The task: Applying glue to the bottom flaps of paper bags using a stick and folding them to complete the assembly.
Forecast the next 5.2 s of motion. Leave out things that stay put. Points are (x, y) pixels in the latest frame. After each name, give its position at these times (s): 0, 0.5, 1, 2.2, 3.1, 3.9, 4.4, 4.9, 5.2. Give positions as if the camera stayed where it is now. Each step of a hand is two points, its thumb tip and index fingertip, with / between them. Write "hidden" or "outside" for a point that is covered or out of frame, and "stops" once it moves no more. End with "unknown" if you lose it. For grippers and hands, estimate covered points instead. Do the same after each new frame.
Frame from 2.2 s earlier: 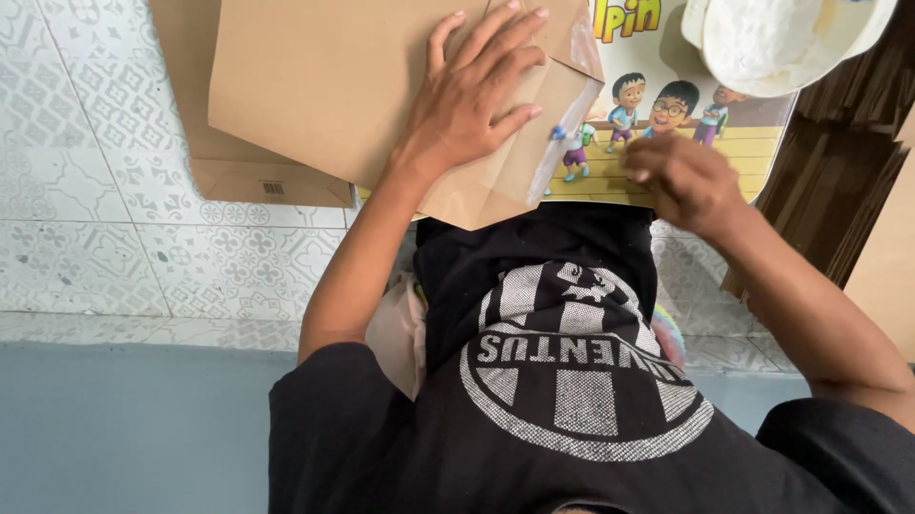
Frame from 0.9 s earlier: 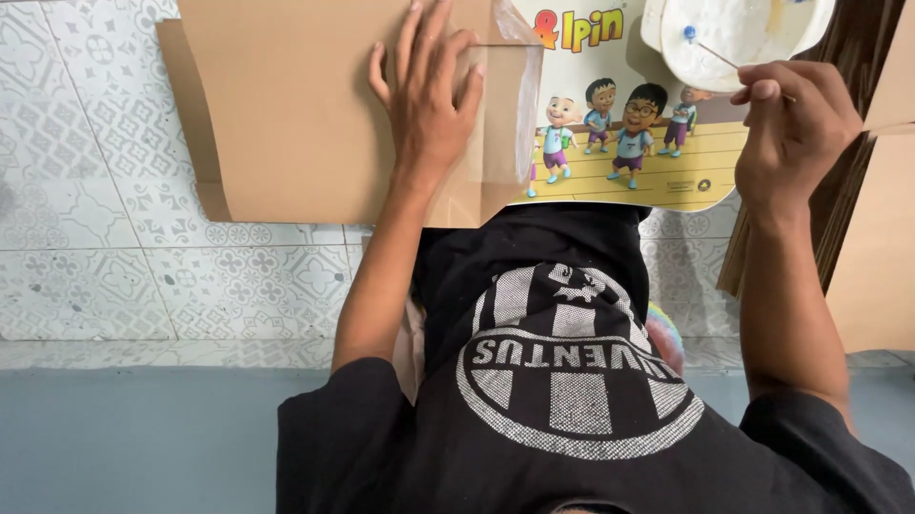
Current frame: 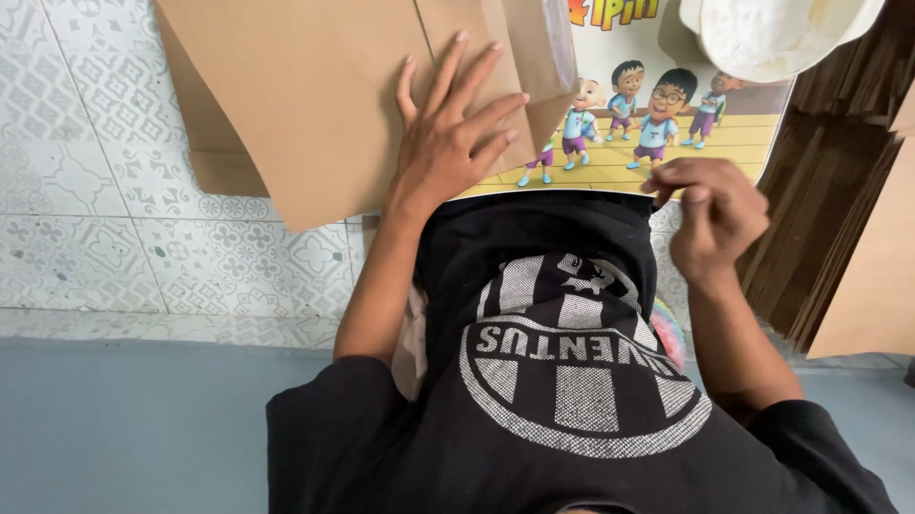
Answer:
brown paper bag: (365, 79) (369, 88) (372, 84) (369, 84) (369, 84) (368, 76) (366, 75) (406, 64) (422, 54)
blue-tipped glue stick: (643, 168) (606, 125) (608, 126) (592, 158) (588, 163) (590, 77) outside (829, 12) (801, 81)
left hand: (514, 135)/(525, 102) (517, 133)/(531, 105) (518, 132)/(530, 104) (518, 134)/(528, 106) (518, 136)/(527, 108) (518, 139)/(526, 109) (513, 142)/(527, 113) (496, 154)/(508, 108) (499, 131)/(515, 66)
right hand: (688, 183)/(665, 177) (646, 131)/(637, 132) (641, 144)/(628, 141) (598, 183)/(594, 176) (598, 184)/(594, 187) (596, 109)/(597, 104) (599, 10)/(580, 1) (848, 22)/outside (816, 64)/(856, 32)

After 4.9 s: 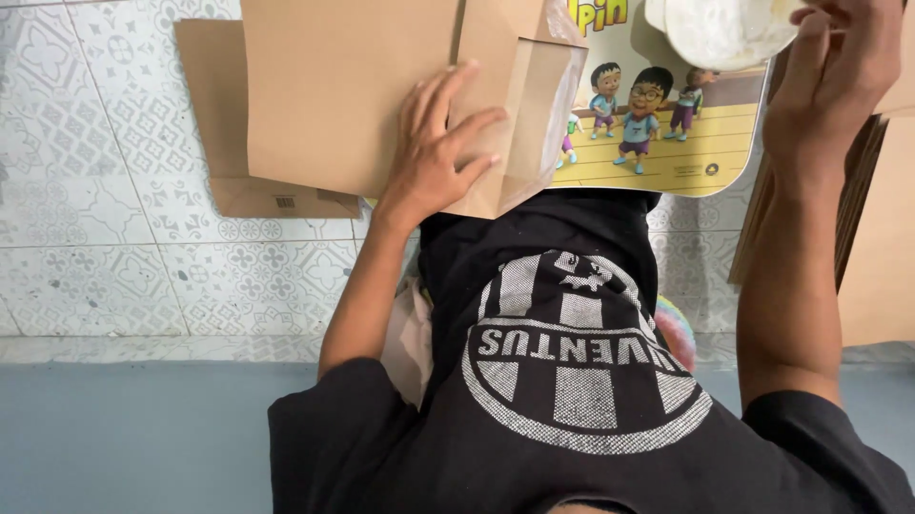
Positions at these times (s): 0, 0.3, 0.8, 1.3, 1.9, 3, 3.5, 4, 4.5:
brown paper bag: (403, 79) (424, 71) (514, 93) (534, 113) (523, 108) (530, 83) (533, 82) (534, 84) (531, 90)
blue-tipped glue stick: (793, 7) (772, 71) stops
left hand: (493, 160)/(503, 116) (496, 138)/(507, 76) (490, 177)/(543, 153) (444, 231)/(459, 144) (452, 152)/(448, 113) (452, 150)/(442, 107) (450, 153)/(439, 108) (472, 120)/(471, 113) (516, 70)/(518, 111)
right hand: (822, 16)/outside (796, 58)/(829, 24) (634, 197)/(605, 160) (598, 218)/(601, 111) (607, 133)/(623, 85) (474, 87)/(499, 125) (564, 69)/(590, 112) (607, 61)/(622, 107) (549, 65)/(555, 103)

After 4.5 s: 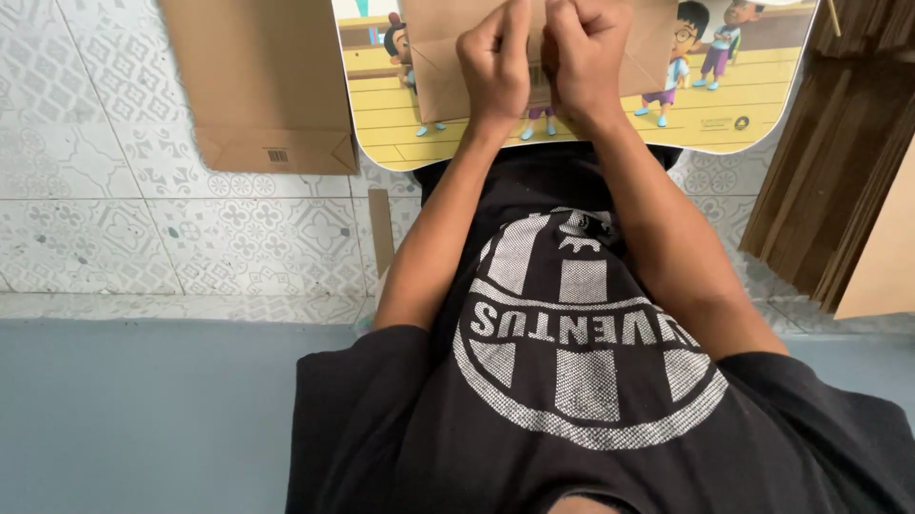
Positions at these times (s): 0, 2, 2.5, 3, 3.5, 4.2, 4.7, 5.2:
brown paper bag: (540, 36) (176, 115) (228, 206) stops
brown paper bag: (884, 250) (884, 250) (884, 250) (884, 250) (884, 250) outside outside outside
left hand: (524, 13)/(524, 64) (246, 146)/(235, 146) unknown

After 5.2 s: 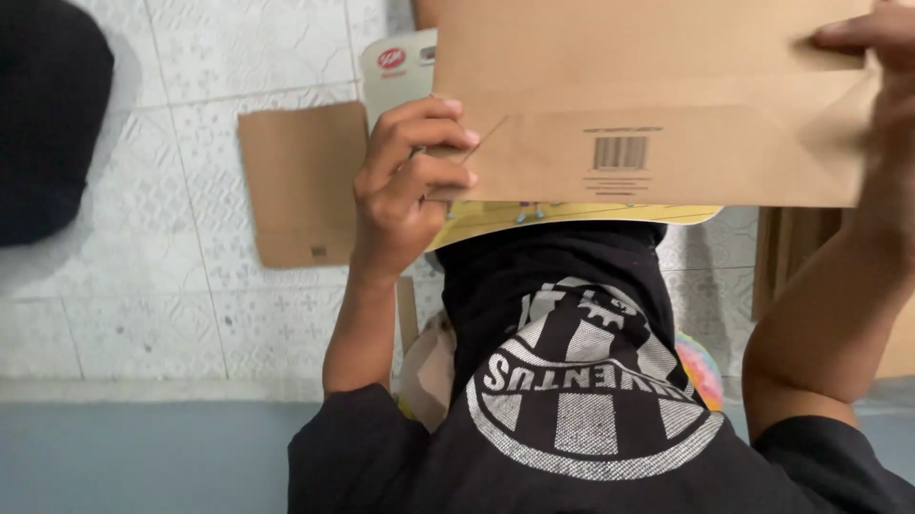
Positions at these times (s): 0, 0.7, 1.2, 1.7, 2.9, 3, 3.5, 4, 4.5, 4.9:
brown paper bag: (650, 79) (479, 119) (476, 129) (481, 148) (457, 179) (455, 180) (467, 172) (485, 160) stops
left hand: (478, 167)/(469, 174) (409, 187)/(417, 180) (419, 186)/(420, 169) (422, 188)/(429, 176) (445, 205)/(427, 158) (443, 206)/(426, 161) (473, 183)/(480, 153) (552, 176)/(549, 122) stops
right hand: (836, 80)/(780, 48) (569, 139)/(563, 115) (567, 153)/(573, 139) (558, 187)/(571, 151) (690, 102)/(705, 103) (703, 98)/(703, 107) (712, 94)/(704, 103) (756, 109)/(732, 122) (729, 103)/(714, 108) (747, 120)/(722, 105)

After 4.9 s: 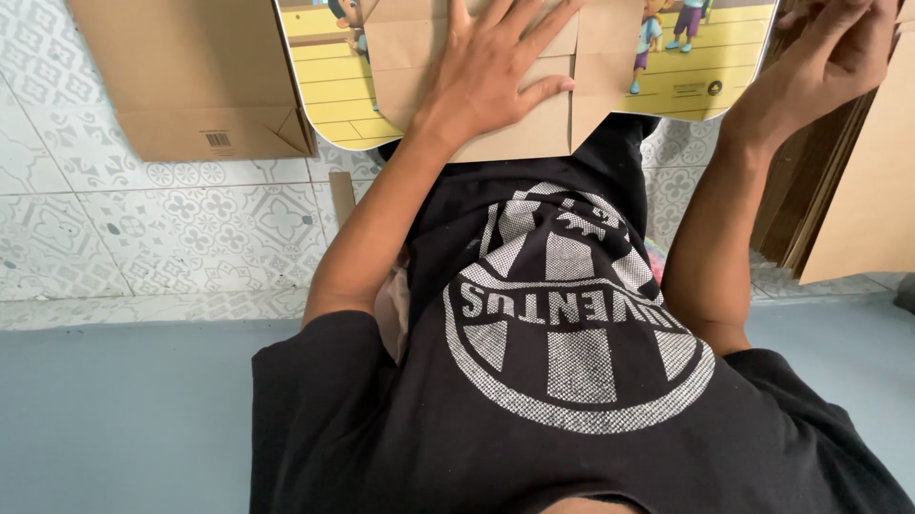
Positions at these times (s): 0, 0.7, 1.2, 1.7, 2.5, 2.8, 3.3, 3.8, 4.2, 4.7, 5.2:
blue-tipped glue stick: hidden (649, 13) (667, 32) (652, 10) (656, 29) (658, 30) (651, 28) (644, 5) (657, 20) outside outside
brown paper bag: (503, 46) (501, 43) (503, 44) (507, 42) (507, 44) (507, 42) (507, 38) (507, 36) (512, 34) (504, 19) (493, 21)
left hand: (577, 77)/outside (575, 81)/outside (575, 79)/outside (578, 83)/outside (580, 82)/outside (581, 82)/outside (581, 84)/outside (578, 85)/outside (570, 68)/outside (474, 31)/outside (393, 59)/(376, 16)
right hand: (854, 1)/outside (673, 35)/(663, 26) (696, 61)/(691, 55) (663, 31)/(659, 23) (669, 51)/(668, 48) (675, 54)/(673, 51) (675, 50)/(673, 50) (653, 26)/(654, 24) (687, 22)/(683, 16) outside outside

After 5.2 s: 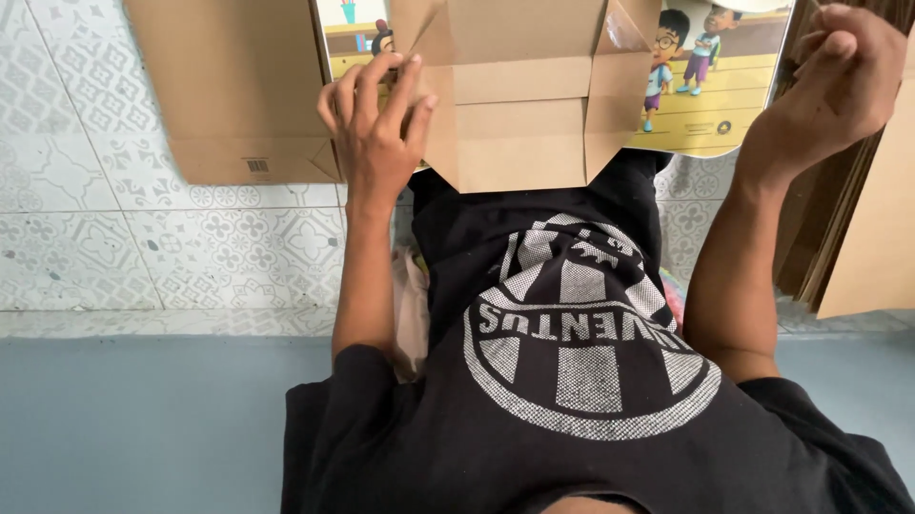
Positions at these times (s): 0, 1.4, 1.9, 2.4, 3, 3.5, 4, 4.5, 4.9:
blue-tipped glue stick: (818, 7) (496, 52) (463, 84) (460, 97) (470, 87) (642, 30) hidden hidden hidden
brown paper bag: (522, 64) (536, 79) (533, 77) (537, 79) (536, 73) (543, 69) (544, 63) (542, 68) (540, 73)
left hand: (431, 95)/(419, 59) (471, 101)/(414, 71) (472, 105)/(414, 75) (471, 104)/(416, 77) (472, 104)/(416, 77) (471, 103)/(413, 70) (451, 99)/(422, 40) (435, 98)/(418, 48) (452, 100)/(454, 69)
right hand: (839, 36)/(818, 17) (515, 63)/(518, 60) (480, 97)/(481, 89) (473, 111)/(474, 104) (482, 103)/(484, 95) (658, 17)/(648, 29) unknown

